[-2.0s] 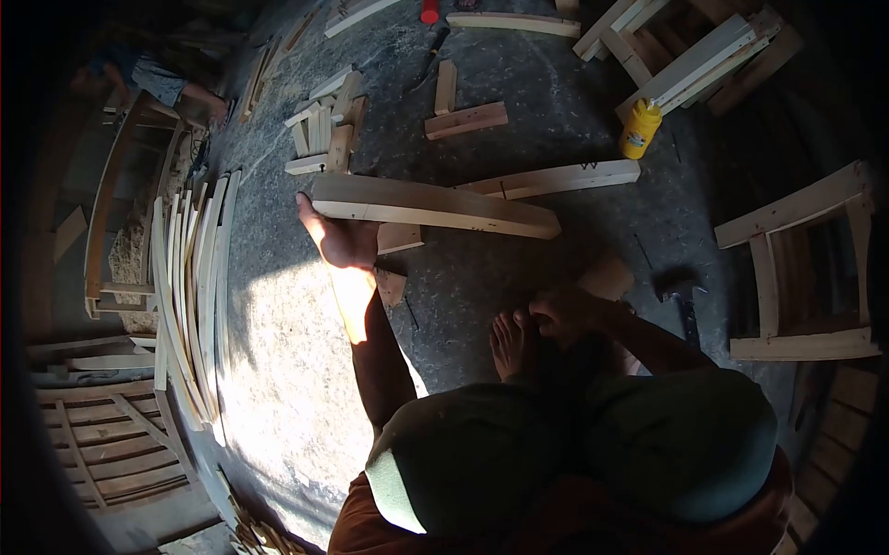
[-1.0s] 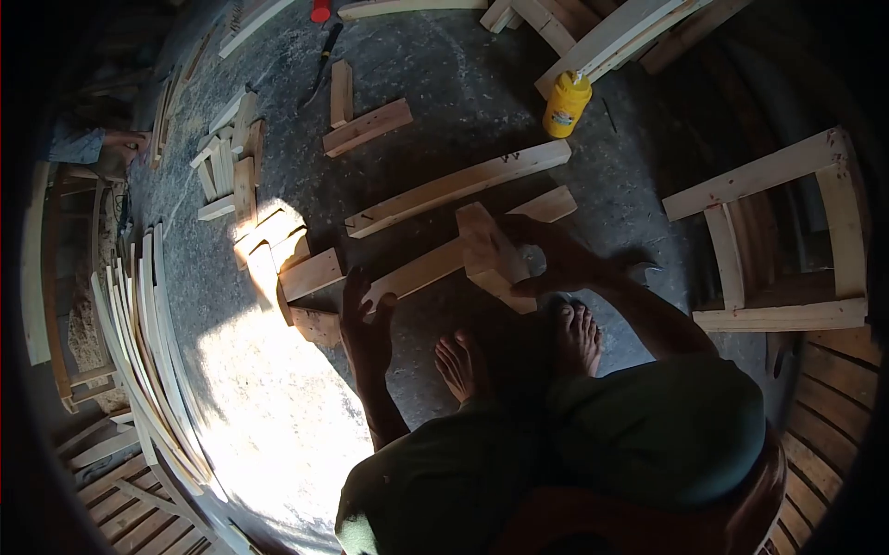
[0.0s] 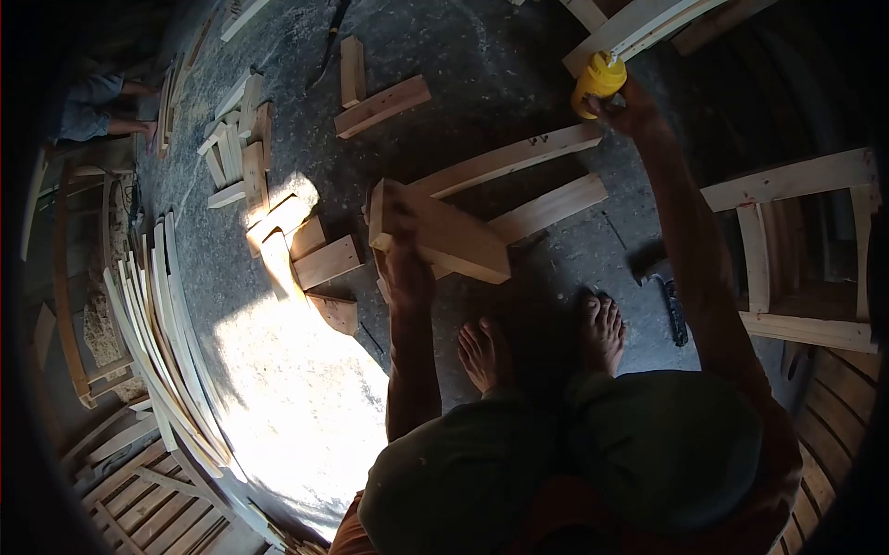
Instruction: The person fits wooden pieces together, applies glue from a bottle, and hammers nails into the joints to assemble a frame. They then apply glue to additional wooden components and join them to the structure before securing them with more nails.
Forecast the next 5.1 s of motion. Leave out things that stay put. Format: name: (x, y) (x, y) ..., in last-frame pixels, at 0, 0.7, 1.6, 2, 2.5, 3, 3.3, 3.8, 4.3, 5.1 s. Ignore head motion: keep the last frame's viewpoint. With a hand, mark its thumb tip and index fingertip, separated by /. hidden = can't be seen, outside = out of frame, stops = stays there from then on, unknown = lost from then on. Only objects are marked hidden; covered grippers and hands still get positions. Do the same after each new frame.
short wide wooden block: (442, 233) (475, 273) (528, 294) (523, 286) (519, 281) (520, 281) (520, 280) (521, 279) (519, 295) (516, 312)
yellow glue bottle: (599, 85) (653, 111) (579, 316) (576, 296) (566, 298) (543, 315) (559, 290) (553, 290) (546, 252) (542, 225)
left hand: (377, 218)/(393, 184) (557, 275)/(554, 246) (558, 321)/(507, 251) (557, 315)/(513, 248) (551, 312)/(499, 245) (555, 316)/(501, 245) (553, 313)/(504, 245) (552, 315)/(500, 245) (548, 326)/(500, 256) (551, 344)/(497, 274)
right hand: (594, 99)/(594, 69) (688, 104)/(644, 84) (574, 313)/(567, 222) (577, 286)/(578, 219) (610, 279)/(582, 198) (591, 279)/(568, 199) (617, 254)/(589, 187) (620, 243)/(582, 187) (598, 186)/(564, 158) (576, 169)/(543, 170)

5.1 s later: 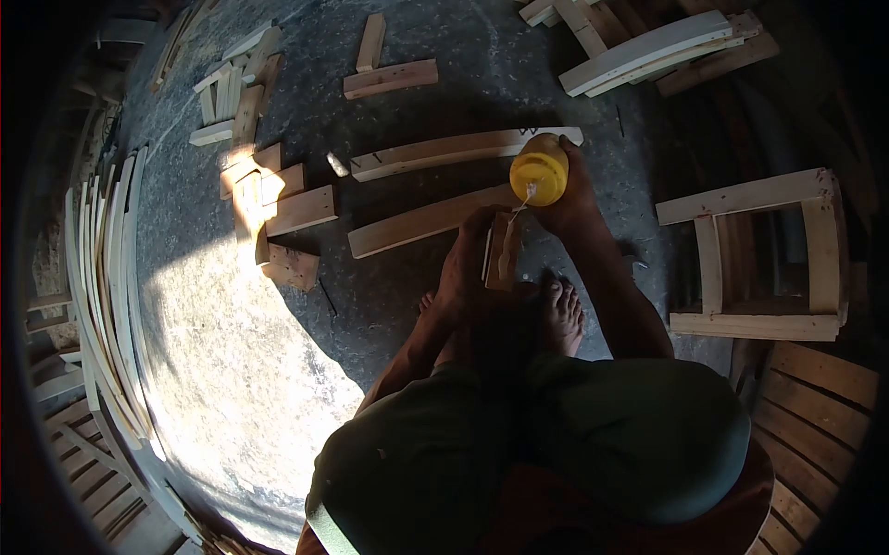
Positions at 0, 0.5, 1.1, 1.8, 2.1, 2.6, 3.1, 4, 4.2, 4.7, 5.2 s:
long wooden beam with nails: (461, 210) (461, 210) (461, 210) (462, 191) (477, 230) (476, 250) (509, 145) (517, 145) (521, 139) stops
short wide wooden block: (503, 251) (482, 266) (377, 267) (363, 293) (371, 291) (381, 276) (376, 192) (388, 198) (388, 208) stops
yellow glue bottle: (539, 172) (623, 139) (625, 160) stops
left hand: (532, 290)/(493, 209) (518, 297)/(466, 215) (406, 275)/(330, 249) (389, 302)/(317, 270) (393, 325)/(334, 268) (421, 281)/(334, 251) (414, 201)/(336, 172) (410, 192)/(341, 164) (375, 184)/(368, 159) (372, 173)/(371, 154) (376, 189)/(373, 167)
right hand: (567, 144)/(536, 145) (625, 136)/(617, 122) (482, 200)/(496, 161) (476, 225)/(468, 179) (468, 263)/(466, 215) (464, 290)/(459, 243) (486, 201)/(480, 140) (493, 194)/(481, 136) (496, 183)/(479, 128) (505, 178)/(483, 124) (508, 180)/(480, 123)

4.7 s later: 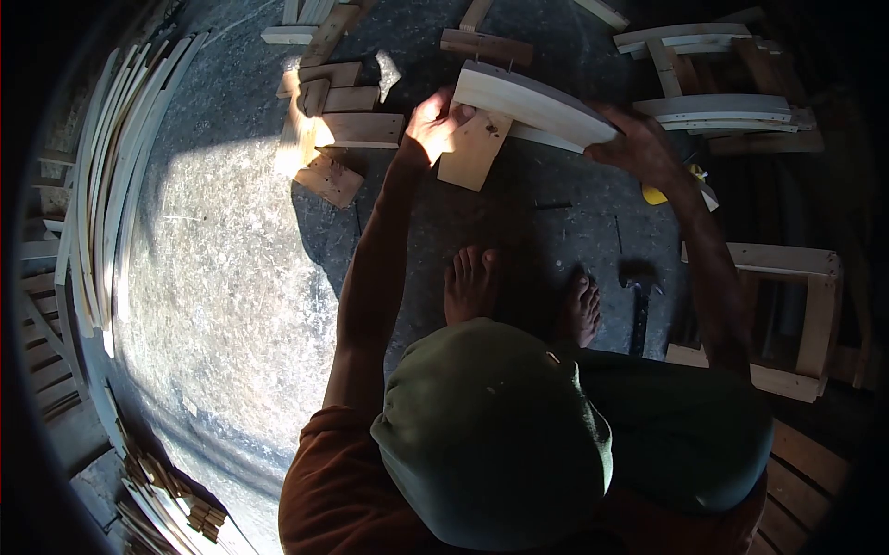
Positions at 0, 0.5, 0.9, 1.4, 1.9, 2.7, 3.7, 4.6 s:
long wooden beam with nails: (600, 135) (602, 135) (598, 143) (598, 149) (613, 144) (609, 138) (610, 154) (600, 78)
short wide wooden block: (475, 147) (475, 149) (471, 160) (471, 164) (467, 136) (457, 146) (491, 134) (488, 113)
left hand: (469, 109)/(472, 94) (469, 124)/(470, 105) (469, 151)/(472, 121) (475, 165)/(467, 104) (501, 142)/(449, 102) (480, 154)/(444, 98) (494, 132)/(497, 94) (524, 118)/(519, 96)
right hand: (593, 157)/(589, 106) (595, 159)/(589, 103) (586, 169)/(584, 112) (589, 175)/(585, 118) (597, 167)/(597, 108) (600, 165)/(600, 101) (593, 172)/(608, 113) (618, 104)/(604, 46)

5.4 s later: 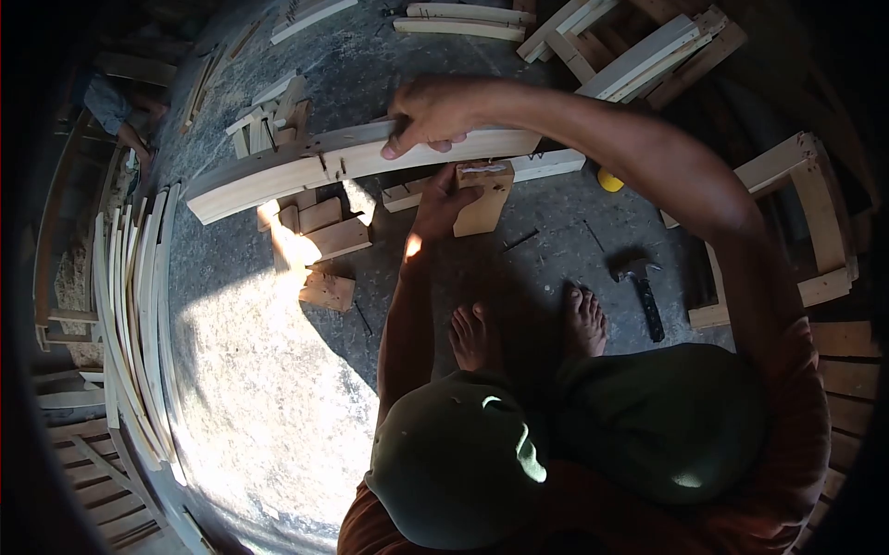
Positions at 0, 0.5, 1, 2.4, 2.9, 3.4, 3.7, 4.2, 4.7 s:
long wooden beam with nails: (364, 151) (360, 173) (366, 191) (369, 180) (368, 179) (370, 180) (367, 193) (367, 189) (372, 187)
short wide wooden block: (482, 197) (482, 205) (469, 207) stops
left hand: (480, 189)/(478, 162) (480, 188)/(477, 166) (444, 179)/(447, 170) (462, 185)/(458, 169) (463, 183)/(457, 165) (466, 207)/(457, 185) (435, 197)/(413, 132) (445, 202)/(441, 156) (446, 200)/(440, 145)
right hand: (388, 160)/(413, 140) (377, 180)/(402, 159) (380, 146)/(382, 113) (478, 170)/(472, 139) (475, 167)/(468, 135) (479, 172)/(471, 144) (481, 175)/(472, 146) stops

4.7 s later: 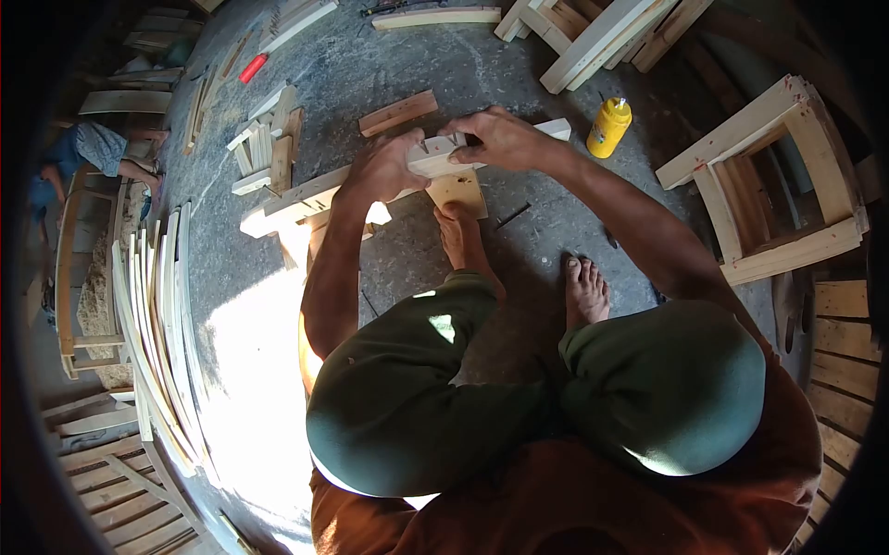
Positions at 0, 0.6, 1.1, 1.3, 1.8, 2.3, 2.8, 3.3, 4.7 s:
long wooden beam with nails: (354, 182) (353, 183) (355, 177) (355, 179) (359, 179) (344, 184) (338, 192) (339, 188) (345, 189)
claw hammer with dark handle: (613, 240) (613, 240) (613, 240) (613, 240) (613, 240) (613, 240) (632, 249) (605, 210) (453, 98)
left hand: (424, 184)/(414, 134) (433, 188)/(422, 144) (436, 175)/(431, 140) (442, 177)/(431, 142) (436, 174)/(421, 133) (437, 171)/(422, 130) (435, 180)/(427, 133) stops
right hand: (456, 161)/(446, 135) (455, 160)/(442, 135) (462, 151)/(452, 120) (528, 140)/(528, 120) (568, 234)/(571, 218) (549, 223)/(551, 198) (637, 271)/(651, 248) (605, 222)/(611, 206) (490, 115)/(497, 96)

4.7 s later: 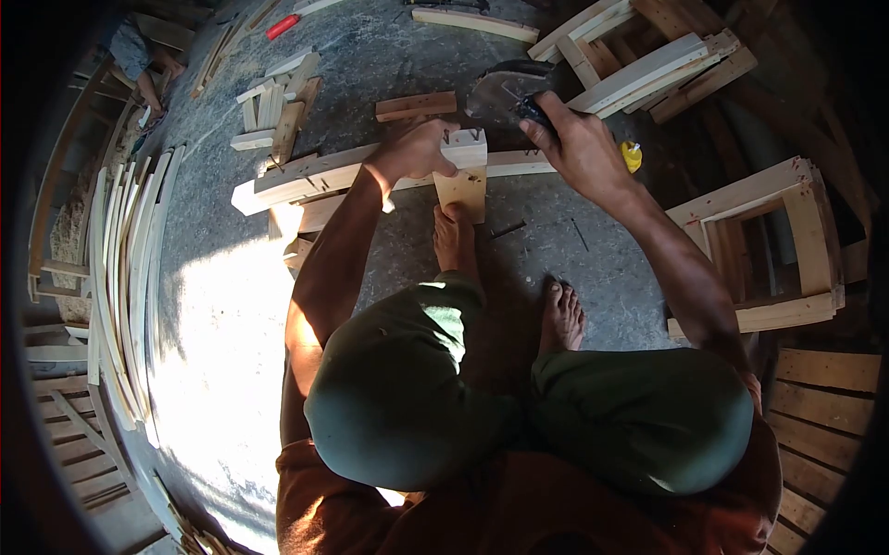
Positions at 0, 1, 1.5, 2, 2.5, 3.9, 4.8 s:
claw hammer with dark handle: (525, 105) (516, 114) (584, 56) (513, 119) (532, 62) (488, 101) (523, 15)
left hand: (447, 173)/(452, 134) (450, 176)/(450, 132) (451, 175)/(448, 127) (454, 177)/(450, 135) (450, 178)/(451, 133) (428, 175)/(439, 146) (429, 175)/(432, 132)
right hand: (527, 129)/(536, 114) (523, 131)/(533, 115) (556, 62)/(571, 52) (517, 138)/(529, 126) (532, 86)/(554, 80) (487, 116)/(508, 102) (505, 34)/(530, 24)

